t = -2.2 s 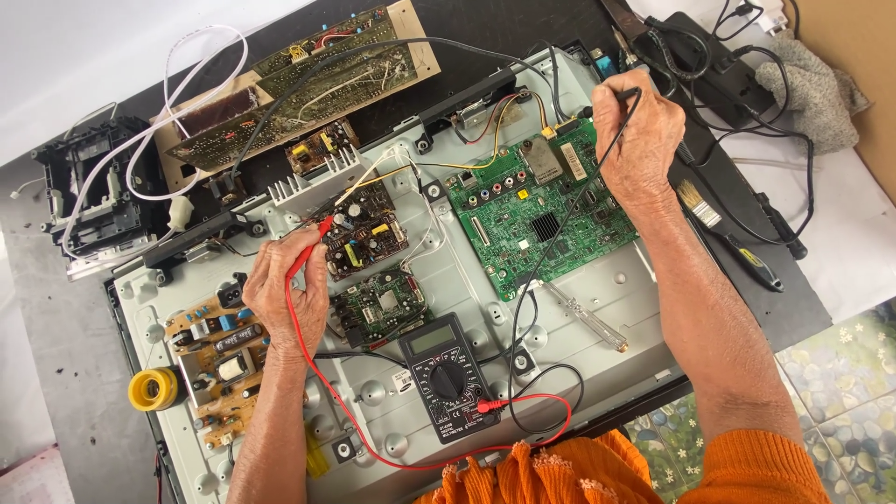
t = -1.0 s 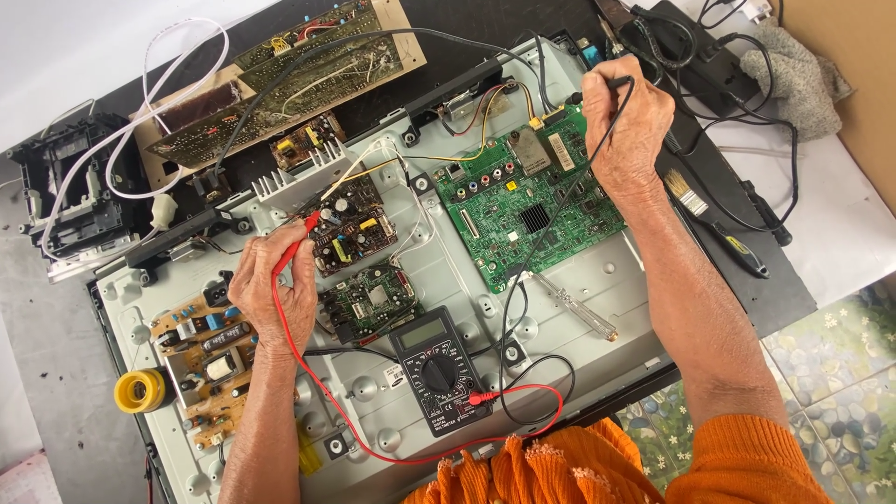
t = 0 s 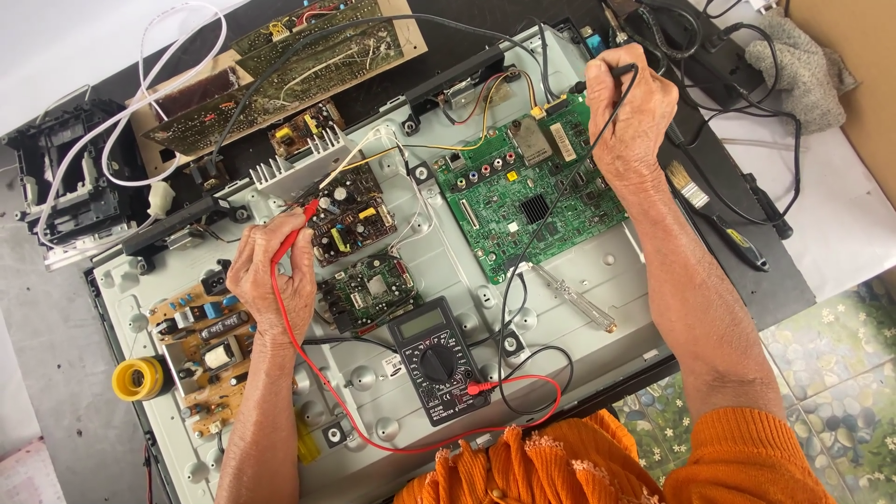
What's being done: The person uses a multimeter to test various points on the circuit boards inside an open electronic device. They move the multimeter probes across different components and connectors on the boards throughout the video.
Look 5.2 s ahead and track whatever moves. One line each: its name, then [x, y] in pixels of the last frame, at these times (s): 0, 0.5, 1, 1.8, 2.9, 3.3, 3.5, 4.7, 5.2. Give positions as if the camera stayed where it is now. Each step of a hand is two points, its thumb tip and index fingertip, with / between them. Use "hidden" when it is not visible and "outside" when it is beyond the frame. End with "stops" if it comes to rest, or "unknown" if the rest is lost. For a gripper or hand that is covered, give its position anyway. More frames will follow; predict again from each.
black multimeter probe: [606, 77] [606, 80] [584, 86] [582, 88] [581, 89] [579, 92] [579, 90] [484, 81] [480, 88]
right hand: [594, 63]/[594, 73] [597, 69]/[591, 77] [570, 75]/[567, 85] [569, 75]/[567, 89] [567, 81]/[564, 89] [567, 79]/[566, 91] [568, 81]/[566, 89] [471, 87]/[468, 78] [470, 93]/[463, 85]

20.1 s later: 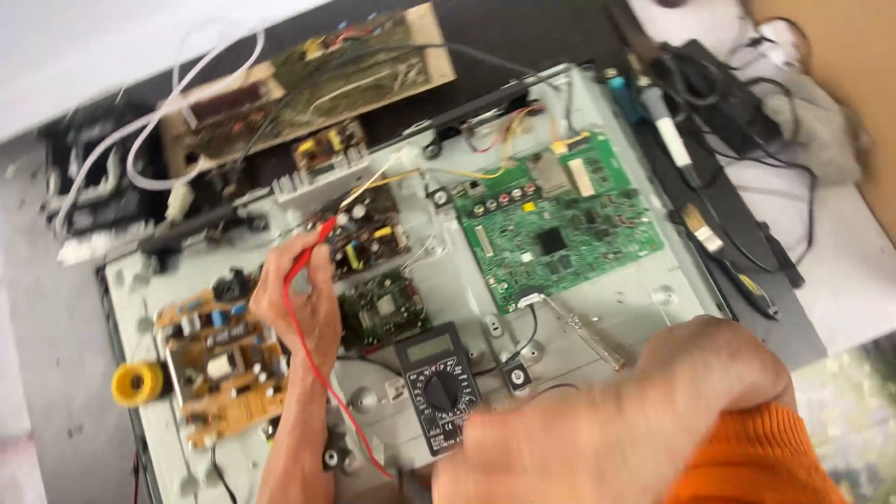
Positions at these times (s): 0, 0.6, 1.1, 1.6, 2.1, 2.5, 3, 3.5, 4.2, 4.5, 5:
black multimeter probe: hidden [504, 116] [501, 123] [499, 127] [500, 135] stops
right hand: [653, 449]/[511, 503] [482, 118]/[475, 118] [479, 125]/[476, 124] [483, 130]/[476, 127] [482, 136]/[475, 131] stops

